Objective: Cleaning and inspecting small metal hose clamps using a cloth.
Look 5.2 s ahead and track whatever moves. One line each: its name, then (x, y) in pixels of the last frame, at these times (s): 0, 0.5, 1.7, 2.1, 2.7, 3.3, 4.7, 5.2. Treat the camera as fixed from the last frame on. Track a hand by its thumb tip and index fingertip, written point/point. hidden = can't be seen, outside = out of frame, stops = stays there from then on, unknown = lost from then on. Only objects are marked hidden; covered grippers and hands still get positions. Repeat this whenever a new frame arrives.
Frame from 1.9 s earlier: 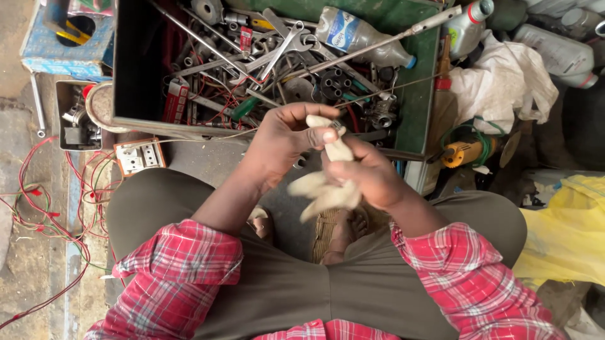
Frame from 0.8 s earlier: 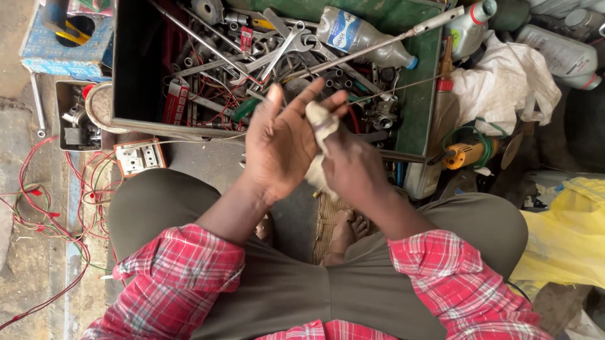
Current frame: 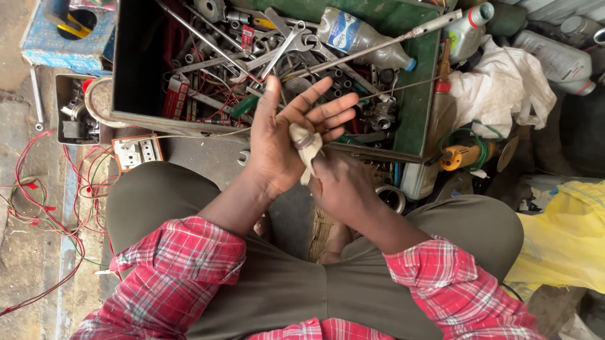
cream cloth rag: (306, 151) (329, 151) (333, 140) (338, 134) (341, 137) (353, 142) (346, 149) (336, 168)
small slotted metal ring (hose clamp): (304, 142) (339, 124) (322, 105) (321, 101) (329, 115) (342, 139) (338, 145) (336, 153)
left hand: (264, 80)/(333, 79) (336, 130)/(345, 94) (328, 108)/(327, 89) (315, 102)/(320, 87) (333, 123)/(331, 118) (343, 147)/(348, 135) (340, 141)/(336, 139) (336, 149)/(332, 141)
right hand: (311, 173)/(308, 148) (328, 159)/(333, 144) (331, 159)/(334, 141) (326, 159)/(339, 143) (328, 157)/(341, 143) (337, 163)/(361, 140) (354, 140)/(358, 131) (345, 146)/(357, 146)

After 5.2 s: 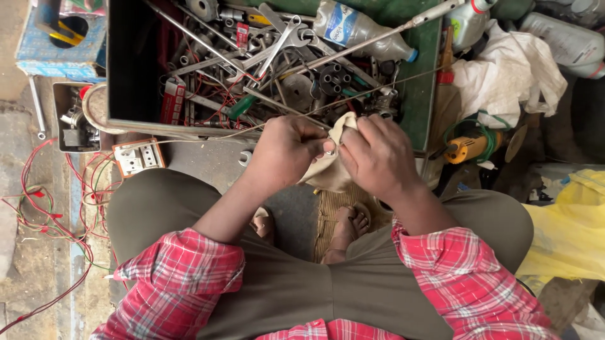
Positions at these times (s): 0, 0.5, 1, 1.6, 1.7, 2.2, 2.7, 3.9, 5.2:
cream cloth rag: (330, 165) (325, 168) (329, 158) (328, 141) (330, 135) (329, 179) (318, 190) (318, 115) (368, 149)
small slotted metal ring (hose clamp): (330, 150) (329, 141) (325, 109) (324, 122) (319, 123) (344, 117) (341, 125) hidden hidden
left hand: (330, 146)/(326, 138) (333, 135)/(330, 128) (325, 120)/(324, 114) (320, 113)/(325, 105) (314, 110)/(322, 107) (337, 132)/(343, 101) (330, 134)/(346, 100) (287, 88)/(286, 82) (297, 95)/(302, 77)
right hand: (339, 143)/(351, 142) (339, 135)/(349, 133) (349, 128)/(338, 126) (330, 150)/(331, 129) (327, 152)/(329, 128) (356, 168)/(333, 128) (365, 180)/(339, 126) (357, 155)/(363, 137) (378, 130)/(362, 116)

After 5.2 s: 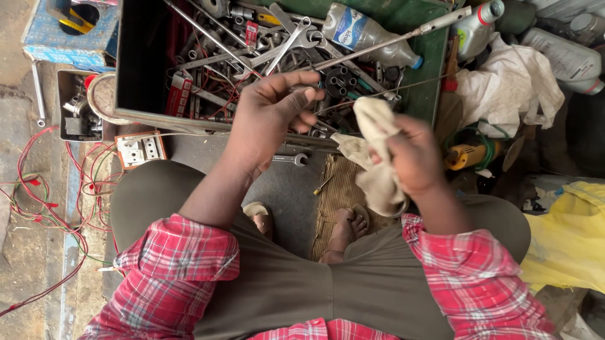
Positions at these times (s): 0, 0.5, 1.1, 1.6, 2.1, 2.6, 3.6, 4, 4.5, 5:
cream cloth rag: (376, 151) (338, 151) (329, 155) (315, 186) (346, 191) (347, 192) (336, 180) (328, 153) (328, 159) (310, 187)
small slotted metal ring (hose clamp): hidden hidden (340, 119) (345, 120) (351, 121) (357, 122) (344, 125) hidden hidden hidden
left hand: (310, 94)/(315, 76) (342, 120)/(347, 116) (338, 122)/(344, 97) (343, 116)/(358, 118) (354, 145)/(370, 127) (344, 123)/(363, 86) (339, 122)/(352, 87) (348, 128)/(352, 94) (348, 124)/(346, 95) (345, 121)/(351, 97)
right hand: (387, 132)/(372, 118) (343, 150)/(339, 138) (329, 164)/(329, 132) (336, 162)/(326, 137) (358, 197)/(346, 145) (366, 180)/(348, 125) (336, 179)/(330, 128) (332, 160)/(334, 129) (333, 159)/(335, 131) (326, 164)/(330, 117)

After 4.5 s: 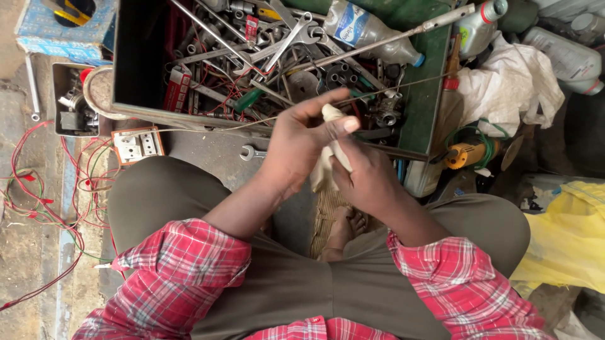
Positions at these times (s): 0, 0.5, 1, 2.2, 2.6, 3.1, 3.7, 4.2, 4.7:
cream cloth rag: (329, 159) (310, 187) (344, 195) (349, 196) (340, 163) (332, 188) (347, 183) stops
small slotted metal ring (hose clamp): hidden hidden (351, 111) (350, 127) (346, 123) (344, 129) (354, 119) (346, 126) (345, 135)
left hand: (350, 123)/(347, 93) (347, 120)/(353, 95) (340, 118)/(352, 73) (343, 143)/(359, 115) (347, 122)/(338, 133) (349, 122)/(346, 128) (346, 131)/(359, 111) (344, 128)/(357, 103) (349, 123)/(346, 136)
right hand: (334, 158)/(336, 130) (327, 163)/(331, 116) (360, 169)/(343, 114) (386, 164)/(364, 151) (346, 168)/(336, 143) (349, 177)/(331, 154) (389, 158)/(364, 148) (376, 168)/(351, 141) (358, 179)/(342, 161)

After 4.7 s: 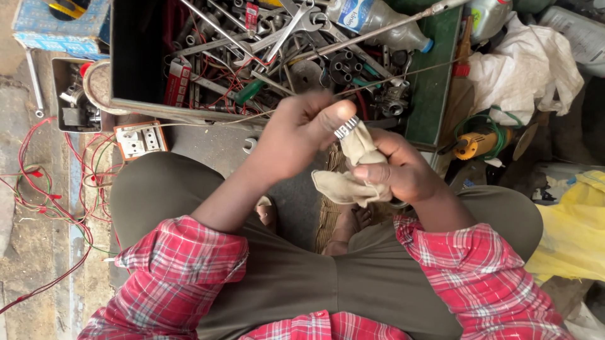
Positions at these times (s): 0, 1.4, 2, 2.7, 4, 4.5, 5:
cream cloth rag: (352, 175) (338, 159) (336, 184) (344, 189) (347, 169) (336, 158) (363, 196)
small slotted metal ring (hose clamp): (347, 127) (332, 144) (358, 124) (357, 126) (374, 118) (350, 95) (324, 71)
left hand: (351, 115)/(348, 129) (350, 120)/(320, 151) (345, 127)/(363, 102) (351, 137)/(369, 119) (362, 131)/(369, 116) (354, 121)/(359, 95) (319, 81)/(329, 41)
right hand: (361, 173)/(345, 154) (352, 162)/(336, 153) (362, 140)/(347, 134) (352, 156)/(339, 137) (353, 156)/(351, 139) (336, 147)/(339, 131) (378, 159)/(345, 132)

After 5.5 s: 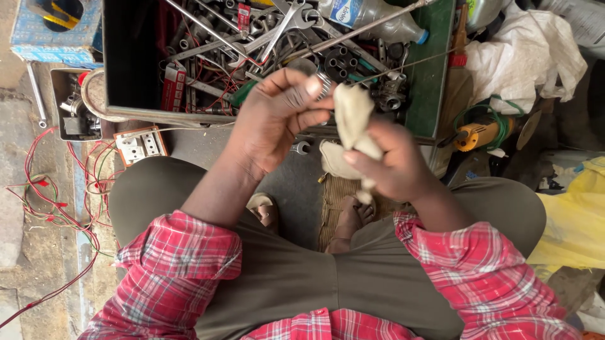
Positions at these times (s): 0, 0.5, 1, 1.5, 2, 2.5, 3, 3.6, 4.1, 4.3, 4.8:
cream cloth rag: (353, 137) (349, 203) (331, 161) (332, 138) (343, 179) (341, 136) (338, 176) (346, 158) (352, 167) (338, 169) (359, 182)
small slotted metal ring (hose clamp): (322, 85) (349, 121) (334, 120) (346, 109) (358, 99) (351, 104) (344, 109) (337, 141) (350, 109) (337, 142) (356, 116)
left hand: (311, 84)/(314, 81) (336, 123)/(357, 93) (330, 114)/(335, 71) (343, 107)/(345, 94) (348, 106)/(356, 83) (342, 110)/(339, 89) (341, 119)/(355, 90) (347, 107)/(326, 140) (351, 125)/(353, 106) (348, 115)/(322, 148) (352, 129)/(366, 101)
right hand: (354, 156)/(345, 134) (355, 172)/(339, 138) (328, 167)/(323, 148) (337, 141)/(334, 120) (353, 153)/(339, 118) (337, 144)/(340, 126) (360, 151)/(338, 124) (346, 156)/(347, 157) (367, 144)/(352, 136) (351, 152)/(352, 151) (384, 140)/(364, 140)

